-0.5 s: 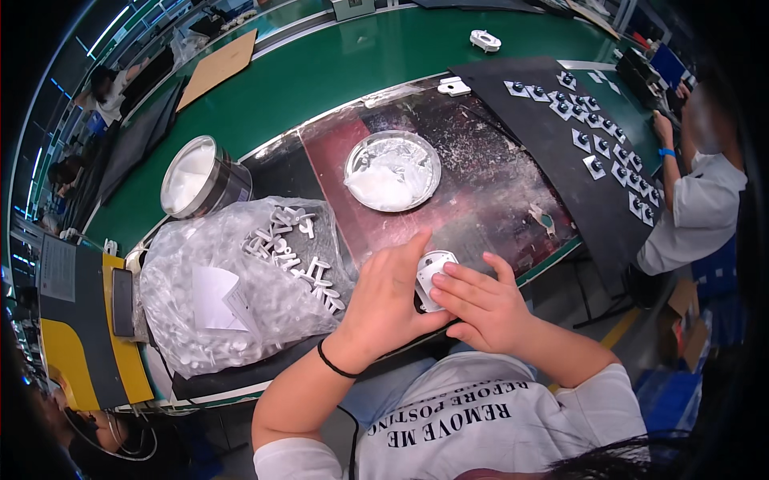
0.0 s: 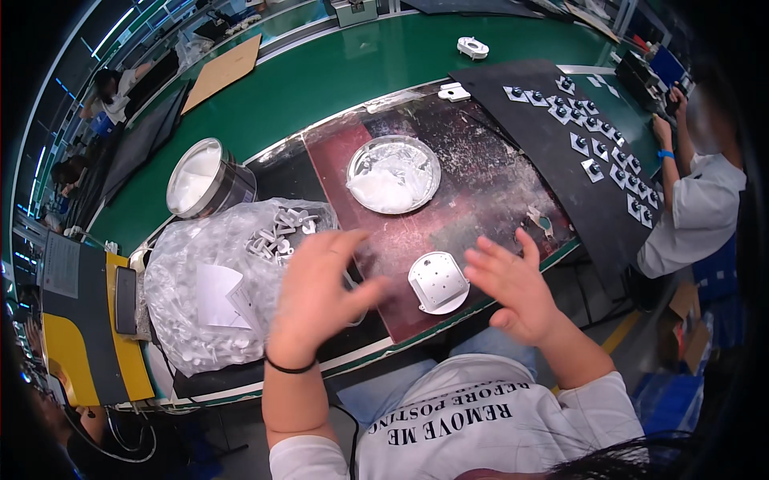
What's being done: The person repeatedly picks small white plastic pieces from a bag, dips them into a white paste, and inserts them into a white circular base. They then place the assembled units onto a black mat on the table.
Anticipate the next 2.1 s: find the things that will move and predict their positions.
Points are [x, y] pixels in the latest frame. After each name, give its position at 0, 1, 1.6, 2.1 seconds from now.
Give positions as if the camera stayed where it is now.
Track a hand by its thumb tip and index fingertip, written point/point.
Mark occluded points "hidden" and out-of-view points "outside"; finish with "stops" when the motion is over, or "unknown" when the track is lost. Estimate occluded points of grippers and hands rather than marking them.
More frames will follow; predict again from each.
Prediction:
small white plastic piece: hidden [374, 247] [380, 219] [397, 153]
left hand: [382, 287]/[365, 234] [382, 247]/[380, 236] [381, 251]/[339, 206] [394, 257]/[381, 218]
right hand: [487, 324]/[464, 271] [403, 284]/[410, 258] [400, 221]/[396, 206] [409, 154]/[410, 149]

